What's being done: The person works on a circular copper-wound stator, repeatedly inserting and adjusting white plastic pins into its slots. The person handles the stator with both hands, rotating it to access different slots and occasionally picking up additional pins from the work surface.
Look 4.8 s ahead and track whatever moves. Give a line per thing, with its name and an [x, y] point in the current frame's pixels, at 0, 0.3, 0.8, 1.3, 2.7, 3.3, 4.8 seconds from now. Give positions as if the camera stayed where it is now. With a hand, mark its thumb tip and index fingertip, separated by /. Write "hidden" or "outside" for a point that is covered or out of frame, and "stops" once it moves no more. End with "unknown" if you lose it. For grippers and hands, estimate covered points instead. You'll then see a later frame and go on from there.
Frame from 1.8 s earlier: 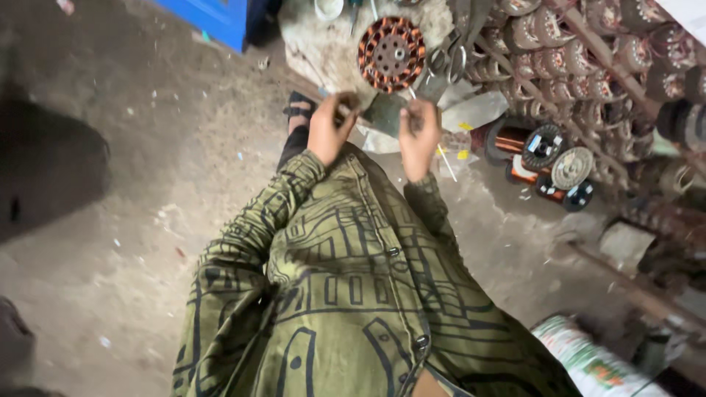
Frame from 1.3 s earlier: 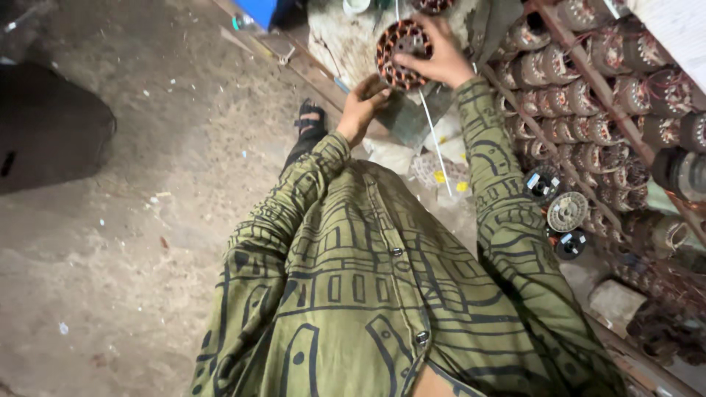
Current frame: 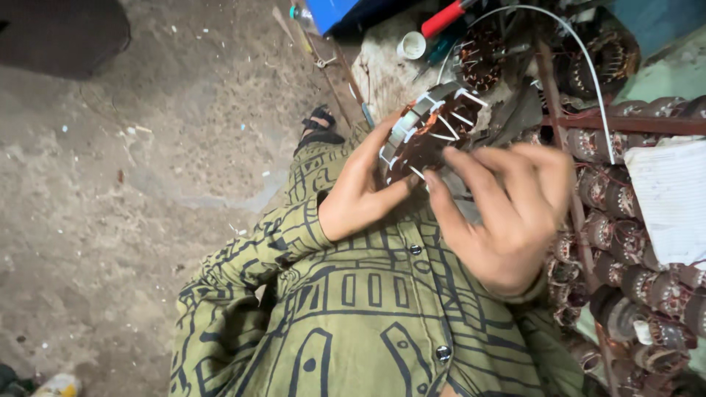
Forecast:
copper-wound circular stator with white pins: [432, 132] [430, 134] [433, 165] [472, 177] [444, 114] [432, 100] [425, 100]
left hand: [414, 183]/[406, 111] [410, 184]/[415, 118] [405, 204]/[417, 161] [446, 210]/[455, 177] [433, 121]/[429, 111] [435, 104]/[430, 87] [421, 89]/[417, 82]
right hand: [444, 182]/[462, 161] [432, 164]/[436, 155] [440, 195]/[449, 186] [481, 217]/[491, 205] [448, 128]/[454, 116] [438, 96]/[440, 87] [432, 93]/[432, 80]

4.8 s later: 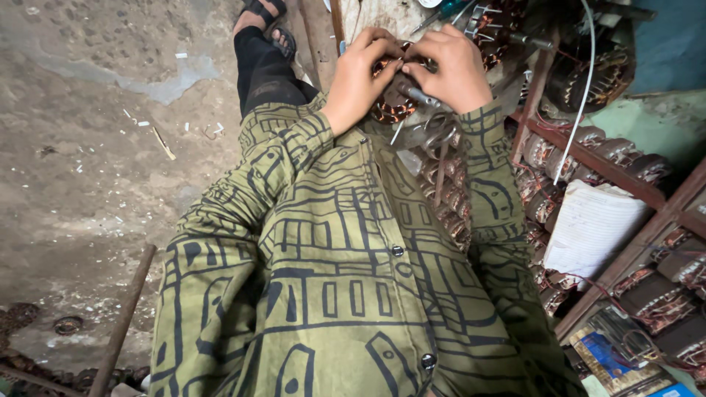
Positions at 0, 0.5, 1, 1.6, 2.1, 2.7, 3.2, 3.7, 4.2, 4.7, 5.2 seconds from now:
right hand: [406, 70]/[413, 53] [415, 65]/[420, 52] [409, 66]/[415, 54] [419, 57]/[412, 50] [418, 68]/[401, 55] [409, 68]/[407, 58] [413, 67]/[399, 56] [404, 61]/[410, 54] [424, 49]/[429, 41] [421, 54]/[404, 43] [396, 42]/[405, 33]

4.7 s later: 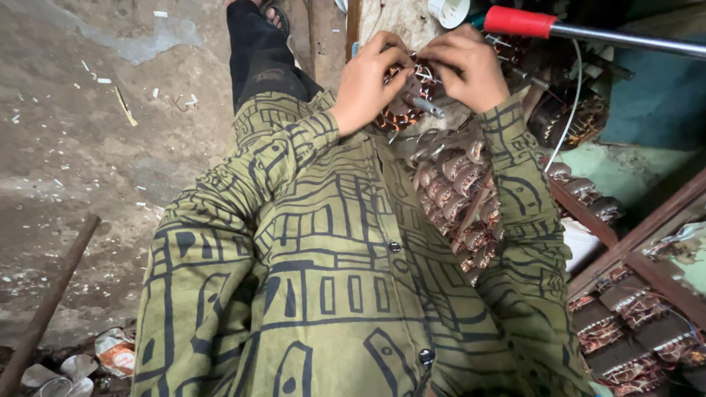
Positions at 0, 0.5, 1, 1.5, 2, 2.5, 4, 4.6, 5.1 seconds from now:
right hand: [439, 66]/[425, 52] [416, 49]/[426, 42] [434, 70]/[423, 56] [420, 72]/[427, 64] [439, 82]/[416, 69] [433, 81]/[428, 66] [433, 83]/[424, 67] [438, 71]/[436, 58] [420, 73]/[422, 69]

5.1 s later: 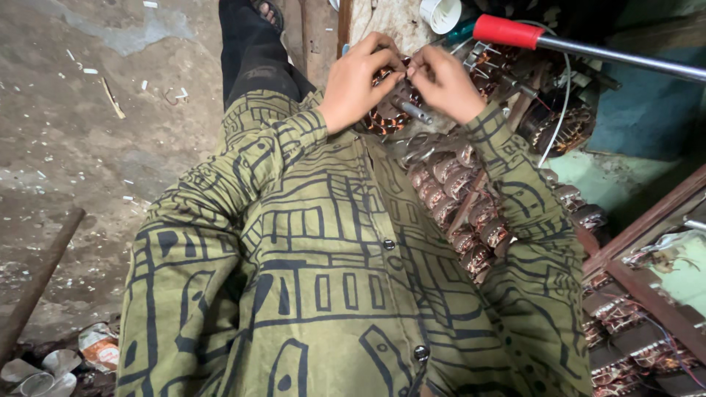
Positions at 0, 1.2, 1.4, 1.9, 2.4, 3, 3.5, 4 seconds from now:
copper-wound circular stator with white pins: [392, 96] [393, 98] [396, 96] [403, 119] [396, 127] [394, 111] [394, 109] [399, 117]
large metal scissors: [427, 142] [427, 142] [427, 142] [427, 142] [434, 203] [386, 164] [387, 162] [405, 210]
left hand: [398, 77]/[395, 65] [400, 81]/[397, 69] [396, 86]/[401, 71] [410, 99]/[412, 85] [402, 105]/[406, 93] [400, 95]/[402, 86] [400, 95]/[401, 86] [405, 100]/[407, 91]
right hand: [412, 73]/[414, 70] [414, 68]/[415, 69] [439, 61]/[434, 60] [419, 145]/[419, 149] [412, 218]/[420, 209] [361, 212]/[374, 217] [363, 197]/[376, 210] [379, 228]/[380, 226]

